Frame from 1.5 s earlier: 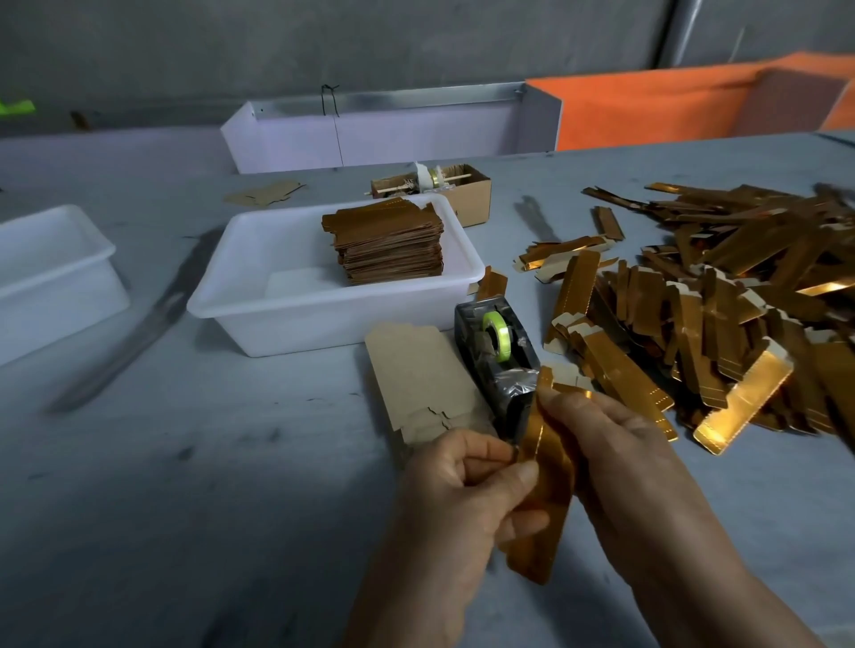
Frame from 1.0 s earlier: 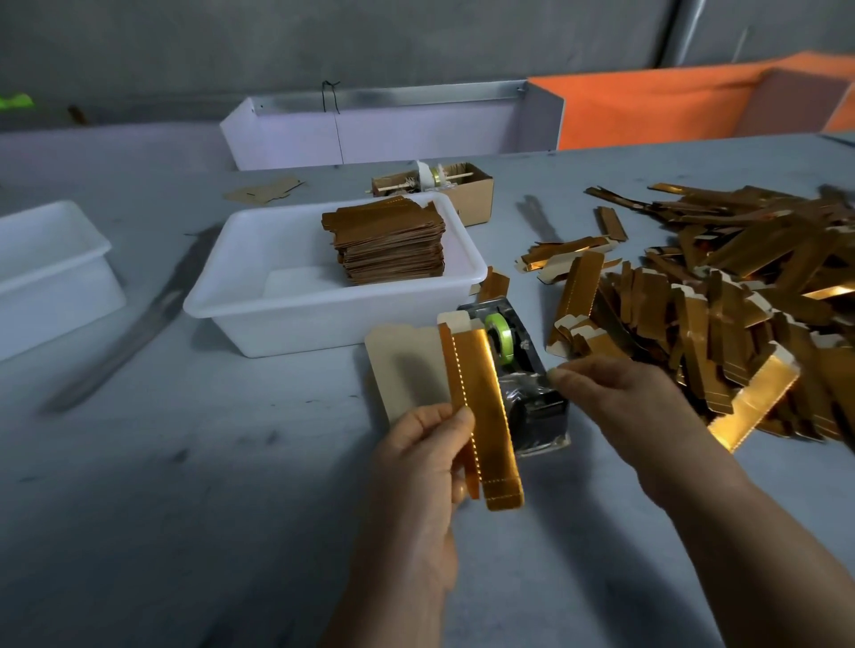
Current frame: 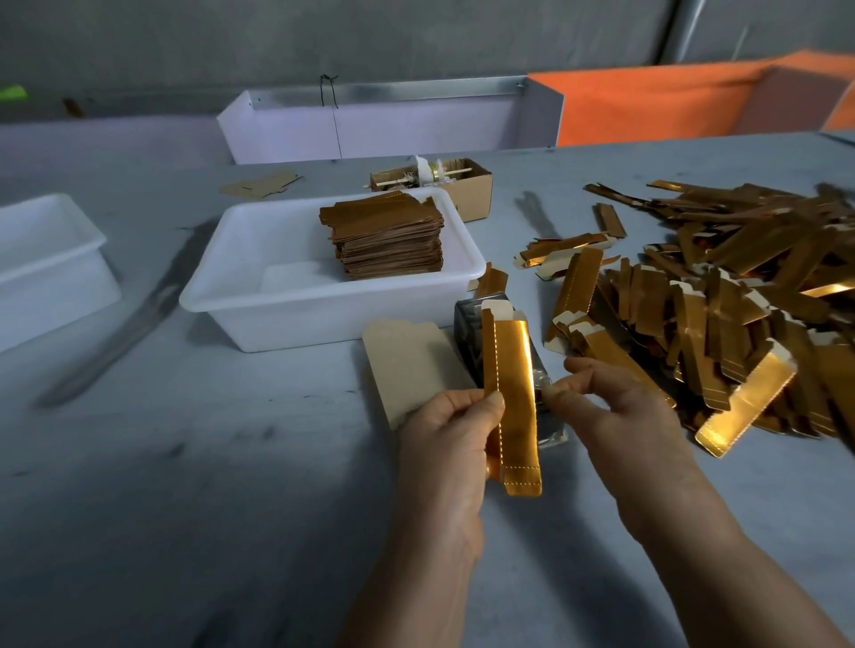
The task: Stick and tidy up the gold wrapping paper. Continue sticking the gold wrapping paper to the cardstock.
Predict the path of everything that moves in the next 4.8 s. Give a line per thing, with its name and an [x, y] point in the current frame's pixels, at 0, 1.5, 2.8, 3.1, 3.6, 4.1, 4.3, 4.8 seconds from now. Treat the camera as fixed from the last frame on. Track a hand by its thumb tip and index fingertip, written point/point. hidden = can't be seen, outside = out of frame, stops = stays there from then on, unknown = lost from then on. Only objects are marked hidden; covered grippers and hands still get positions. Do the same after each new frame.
gold foil carton blank: [512, 398] [539, 412] [542, 382] [539, 400] [599, 369] [620, 375] stops
gold foil carton blank: [415, 367] [415, 367] [415, 367] [415, 367] [415, 367] [419, 376] [424, 337] [480, 396]
left hand: [497, 394]/[501, 396] [531, 406]/[537, 396] [516, 393]/[533, 395] [510, 404]/[527, 414] [406, 372]/[399, 383] [398, 389]/[387, 396] [402, 370]/[397, 383] [509, 402]/[486, 374]
right hand: [545, 383]/[542, 403] [550, 398]/[524, 398] [546, 418]/[547, 388] [526, 425]/[509, 402] [605, 353]/[594, 325] [630, 356]/[642, 325] [589, 347]/[574, 328] [533, 420]/[497, 396]

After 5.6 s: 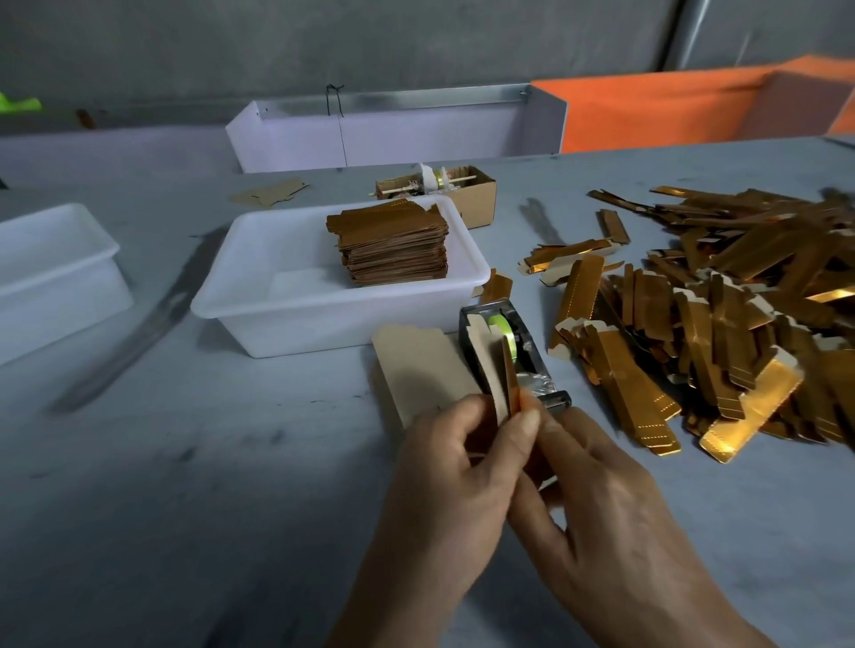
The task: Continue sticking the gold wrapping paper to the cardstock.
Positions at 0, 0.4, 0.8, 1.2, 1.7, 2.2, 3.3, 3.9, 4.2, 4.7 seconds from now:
gold foil carton blank: [498, 394] [542, 472] [541, 419] [566, 431] [482, 411] [493, 396] [531, 394] [541, 404] [537, 405] [535, 411]
left hand: [533, 403]/[549, 428] [533, 446]/[529, 436] [513, 440]/[519, 421] [542, 452]/[548, 421] [467, 414]/[473, 412] [477, 399]/[485, 393] [515, 387]/[519, 386] [521, 400]/[528, 405] [520, 402]/[527, 388] [521, 402]/[535, 397]
right hand: [486, 459]/[480, 385] [537, 443]/[510, 427] [530, 412]/[513, 401] [553, 415]/[527, 429] [568, 355]/[566, 370] [528, 379]/[526, 394] [541, 413]/[541, 426] [592, 408]/[577, 415] [574, 403]/[534, 405] [533, 393]/[554, 363]

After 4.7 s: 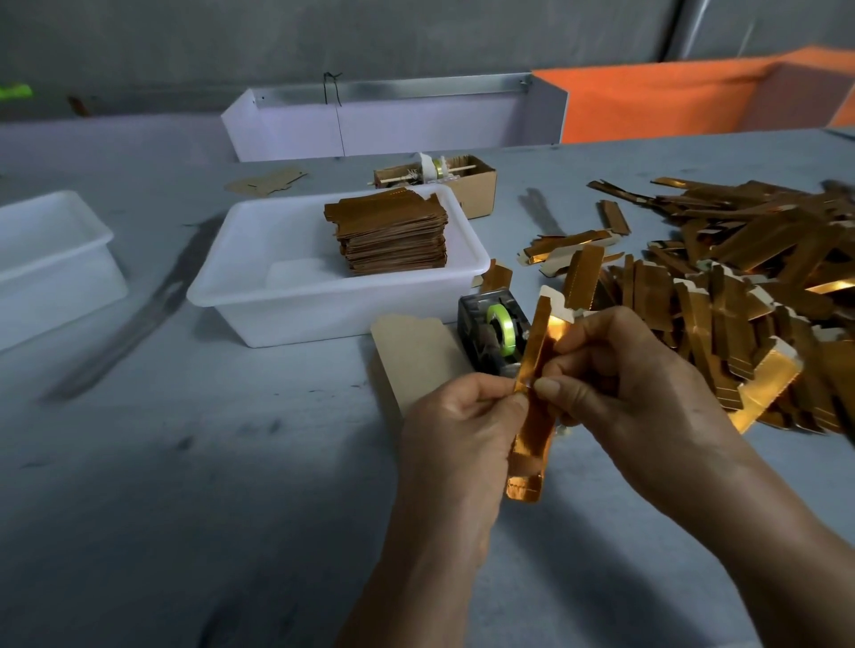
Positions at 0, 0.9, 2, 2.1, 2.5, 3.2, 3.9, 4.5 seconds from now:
gold foil carton blank: [537, 397] [561, 364] [537, 407] [539, 405] [626, 339] stops
gold foil carton blank: [421, 357] [421, 357] [421, 357] [421, 357] [421, 357] [429, 361] [469, 271] [460, 312]
left hand: [521, 391]/[535, 385] [540, 395]/[566, 411] [505, 393]/[522, 407] [511, 387]/[531, 417] [422, 374]/[386, 394] [397, 366]/[388, 396] [425, 357]/[434, 367] [493, 358]/[483, 348]
right hand: [533, 381]/[555, 351] [528, 394]/[568, 347] [541, 415]/[528, 402] [549, 407]/[535, 389] [638, 304]/[650, 279] [545, 372]/[534, 353] [515, 332]/[510, 314] [522, 361]/[494, 368]

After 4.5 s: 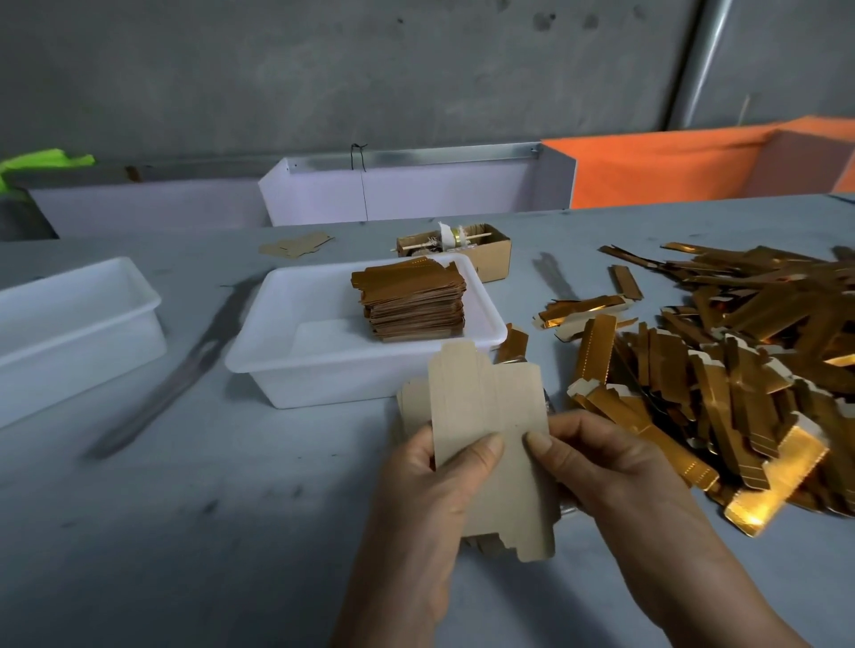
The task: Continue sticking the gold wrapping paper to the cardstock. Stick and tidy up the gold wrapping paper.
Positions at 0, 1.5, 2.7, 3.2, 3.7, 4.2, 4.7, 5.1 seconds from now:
gold foil carton blank: [492, 446] [519, 481] [548, 532] [562, 527] [562, 487] [575, 482] [571, 532] [491, 498]
left hand: [513, 441]/[503, 427] [531, 449]/[523, 446] [546, 483]/[556, 482] [562, 489]/[568, 475] [559, 498]/[554, 467] [574, 532]/[574, 474] [566, 510]/[557, 515] [475, 474]/[484, 480]
right hand: [541, 446]/[514, 450] [569, 466]/[548, 456] [573, 466]/[533, 455] [560, 462]/[538, 445] [559, 457]/[539, 452] [560, 459]/[546, 446] [570, 440]/[546, 457] [598, 425]/[589, 427]

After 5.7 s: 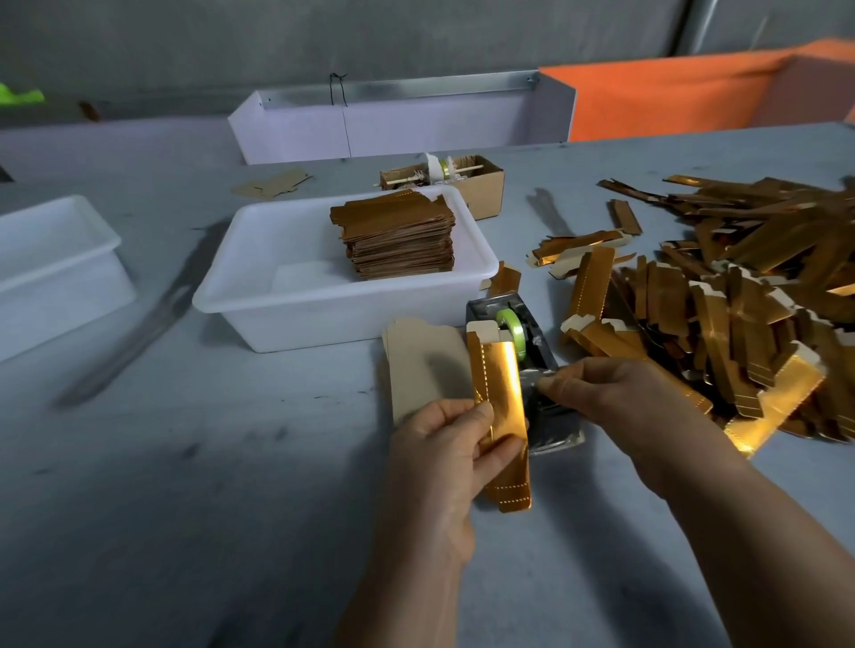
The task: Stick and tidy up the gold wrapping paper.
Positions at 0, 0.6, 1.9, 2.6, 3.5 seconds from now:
gold foil carton blank: [500, 414] [511, 415] [553, 407] [553, 433] [564, 426]
left hand: [491, 405]/[492, 405] [497, 402]/[501, 401] [541, 402]/[543, 398] [542, 436]/[549, 429] [540, 422]/[562, 439]
right hand: [536, 376]/[538, 393] [558, 384]/[559, 402] [611, 406]/[607, 408] [569, 447]/[544, 397] [546, 434]/[580, 395]

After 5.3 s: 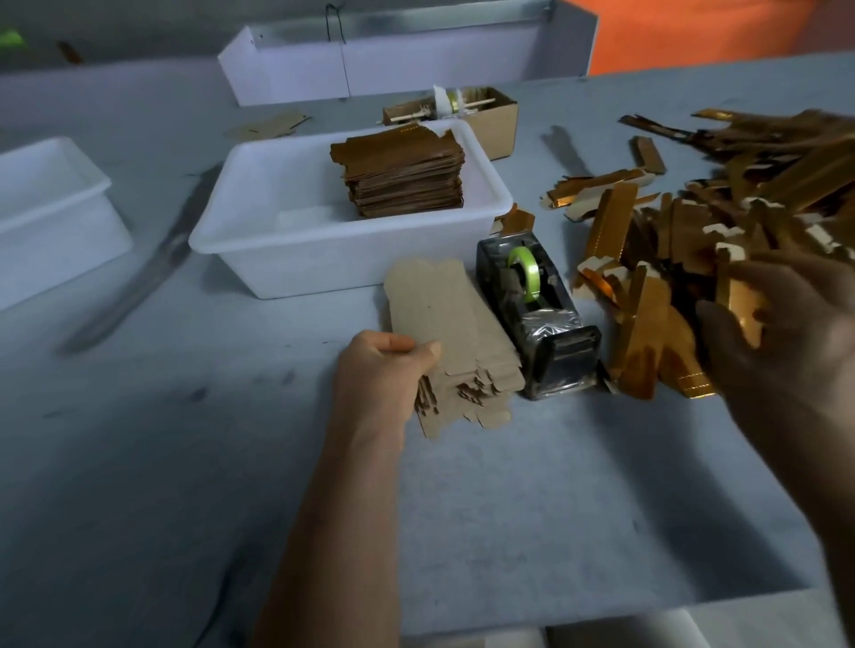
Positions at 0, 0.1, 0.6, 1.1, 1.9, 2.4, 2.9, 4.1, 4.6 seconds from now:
gold foil carton blank: [445, 317] [440, 312] [425, 288] [498, 323] [521, 354] [542, 364] [569, 398] [585, 392] [491, 331]
left hand: [440, 339]/[413, 341] [430, 322]/[417, 348] [414, 317]/[403, 330] [502, 358]/[494, 332] [535, 353]/[521, 333] [565, 338]/[579, 370] [565, 378]/[565, 365] [566, 389]/[558, 380] [481, 342]/[484, 341]
right hand: [704, 298]/[737, 262] [663, 317]/[675, 280] [545, 340]/[535, 316] [539, 333]/[536, 314] [580, 375]/[555, 357] [571, 360]/[556, 335] [573, 371]/[546, 369] [574, 332]/[567, 359] [579, 295]/[578, 299]

